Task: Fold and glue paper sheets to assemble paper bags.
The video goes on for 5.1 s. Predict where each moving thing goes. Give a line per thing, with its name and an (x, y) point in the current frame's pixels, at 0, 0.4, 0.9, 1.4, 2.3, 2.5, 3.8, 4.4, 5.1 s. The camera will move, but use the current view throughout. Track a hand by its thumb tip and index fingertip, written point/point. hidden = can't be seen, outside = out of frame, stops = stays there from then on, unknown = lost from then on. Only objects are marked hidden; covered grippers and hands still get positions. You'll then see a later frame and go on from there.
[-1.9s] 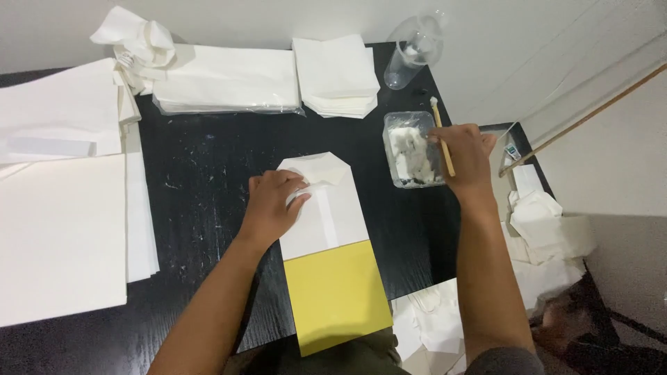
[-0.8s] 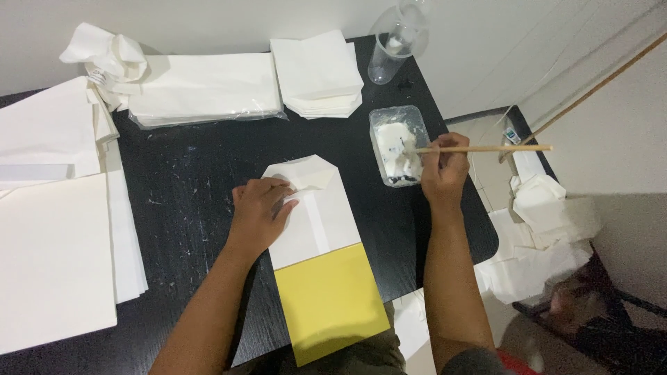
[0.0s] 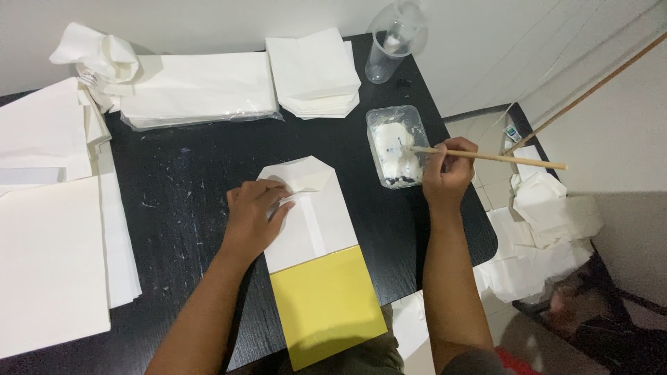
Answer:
long wooden glue brush: (486, 157) (478, 150) (476, 152) (493, 160) (498, 161) (495, 160) (454, 131) (366, 144) (364, 143)
white paper bag being folded: (310, 214) (310, 213) (310, 214) (309, 213) (308, 213) (307, 213) (305, 207) (305, 201) (302, 201)
left hand: (292, 205)/(288, 198) (292, 204)/(288, 196) (292, 205)/(288, 197) (290, 204)/(287, 196) (290, 203)/(287, 184) (290, 202)/(288, 181) (316, 222)/(319, 197) (334, 234)/(316, 204) (334, 234)/(318, 203)
right hand: (446, 146)/(447, 144) (438, 147)/(437, 145) (439, 146)/(438, 146) (450, 148)/(450, 146) (453, 148)/(457, 143) (453, 148)/(458, 145) (410, 133)/(424, 122) (322, 163)/(328, 147) (319, 166)/(325, 148)

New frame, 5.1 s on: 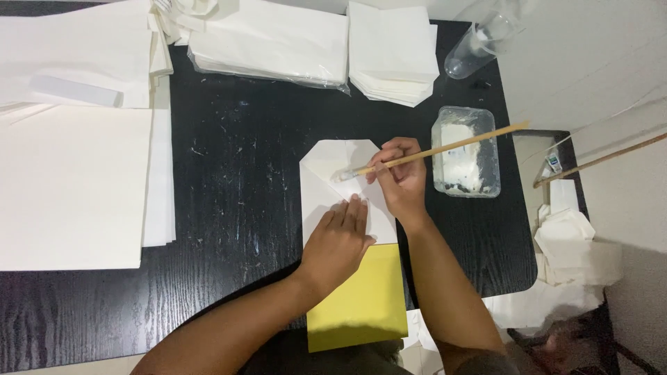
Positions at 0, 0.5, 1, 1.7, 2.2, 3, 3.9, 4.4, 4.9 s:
long wooden glue brush: (431, 151) (431, 151) (428, 150) (445, 144) (439, 149) (434, 137) (453, 133) (441, 135) (436, 135)
left hand: (374, 237)/(364, 202) (374, 238)/(365, 203) (373, 241)/(365, 202) (372, 242)/(368, 206) (373, 242)/(369, 208) (337, 197)/(345, 180) (337, 197)/(345, 188) stops
right hand: (375, 163)/(388, 147) (372, 165)/(383, 148) (372, 168)/(378, 152) (387, 170)/(396, 153) (382, 160)/(393, 146) (387, 156)/(391, 145) (401, 149)/(407, 140) (389, 156)/(395, 145) (384, 158)/(389, 149)

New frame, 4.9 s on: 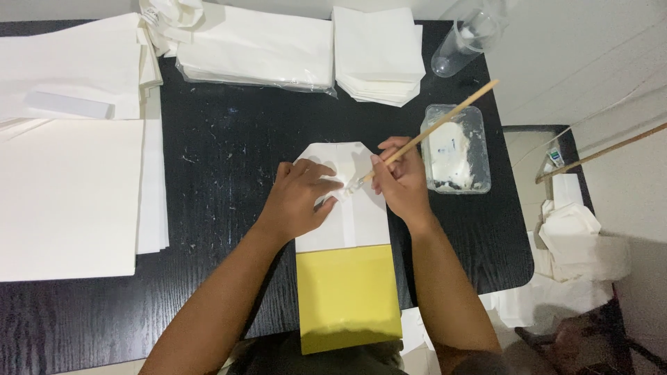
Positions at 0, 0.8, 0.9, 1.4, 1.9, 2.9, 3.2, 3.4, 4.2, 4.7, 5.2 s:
long wooden glue brush: (425, 133) (465, 137) (471, 147) (475, 168) (490, 136) (472, 160) stops
left hand: (332, 199)/(339, 187) (331, 199)/(338, 188) (331, 198)/(340, 187) (337, 199)/(342, 188) (334, 198)/(342, 181) (329, 196)/(338, 183) (330, 187)/(330, 175) (329, 184)/(326, 166) (330, 195)/(329, 172) (323, 201)/(323, 181) (321, 202)/(322, 181)
right hand: (376, 158)/(380, 149) (414, 142)/(419, 138) (426, 142)/(427, 139) (466, 180)/(464, 148) (487, 149)/(479, 127) (384, 185)/(377, 166) (353, 193)/(347, 167) (352, 191)/(346, 164) (344, 188)/(329, 167) (339, 193)/(330, 167) (338, 191)/(331, 166)

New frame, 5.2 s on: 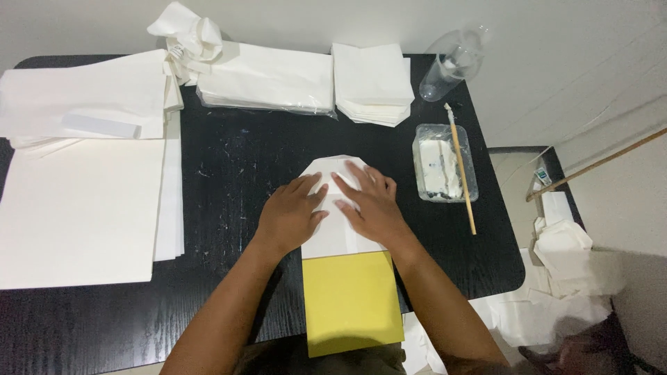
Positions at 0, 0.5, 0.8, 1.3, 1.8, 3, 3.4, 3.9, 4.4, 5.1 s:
long wooden glue brush: (461, 168) (461, 168) (461, 168) (461, 168) (461, 168) (461, 168) (461, 168) (461, 168) (468, 161) (521, 154)
left hand: (324, 211)/(324, 193) (318, 215)/(321, 197) (316, 214)/(321, 198) (316, 213)/(321, 195) (320, 201)/(318, 190) (333, 210)/(325, 200) (349, 210)/(339, 178) (354, 222)/(354, 187) (354, 221)/(350, 189) (346, 209)/(341, 187)
right hand: (339, 202)/(332, 180) (342, 205)/(337, 180) (349, 203)/(345, 180) (335, 200)/(332, 177) (347, 196)/(337, 176) (345, 195)/(338, 173) (359, 188)/(354, 166) (475, 170)/(467, 149) (470, 171)/(462, 164) (500, 143)/(497, 140)

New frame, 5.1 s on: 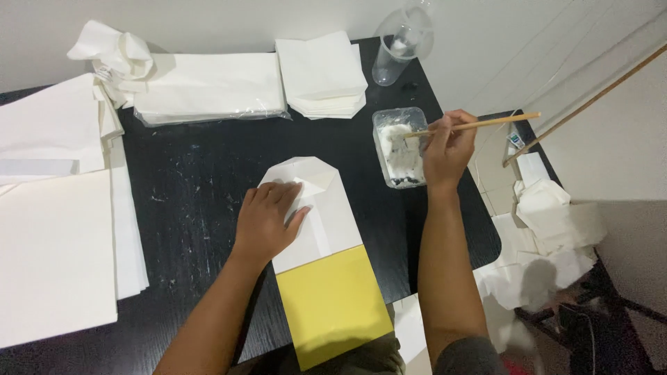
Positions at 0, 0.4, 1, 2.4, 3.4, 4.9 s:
long wooden glue brush: (469, 126) (485, 136) (467, 128) (466, 128) (480, 133) (485, 135)
left hand: (307, 209)/(300, 186) (290, 203)/(293, 192) (289, 202)/(291, 190) (289, 204)/(289, 194) (292, 198)/(282, 172) (291, 204)/(284, 175)
right hand: (448, 118)/(445, 115) (453, 128)/(445, 129) (437, 125)/(433, 128) (437, 129)/(433, 131) (450, 122)/(445, 128) (471, 122)/(463, 123)

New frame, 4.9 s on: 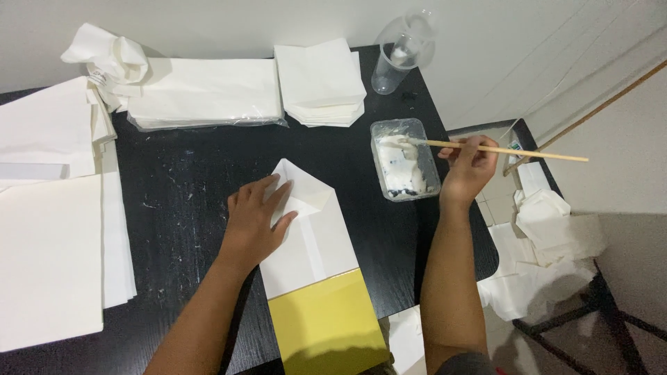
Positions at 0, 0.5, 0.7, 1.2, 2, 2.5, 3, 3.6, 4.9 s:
long wooden glue brush: (494, 150) (493, 155) (435, 145) (343, 147) (353, 147) (352, 156) (353, 161) (359, 153) (365, 147)
left hand: (294, 215)/(287, 185) (317, 216)/(309, 183) (319, 218)/(305, 181) (320, 219)/(306, 183) (320, 220)/(307, 182) (320, 220)/(306, 183) (320, 221)/(306, 183) (320, 220)/(303, 181) (321, 221)/(300, 184)
right hand: (480, 137)/(472, 137) (474, 141)/(487, 142) (388, 138)/(409, 132) (300, 158)/(305, 150) (311, 152)/(316, 143) (306, 157)/(310, 149) (306, 161)/(310, 152) (316, 155)/(320, 146) (334, 153)/(331, 150)

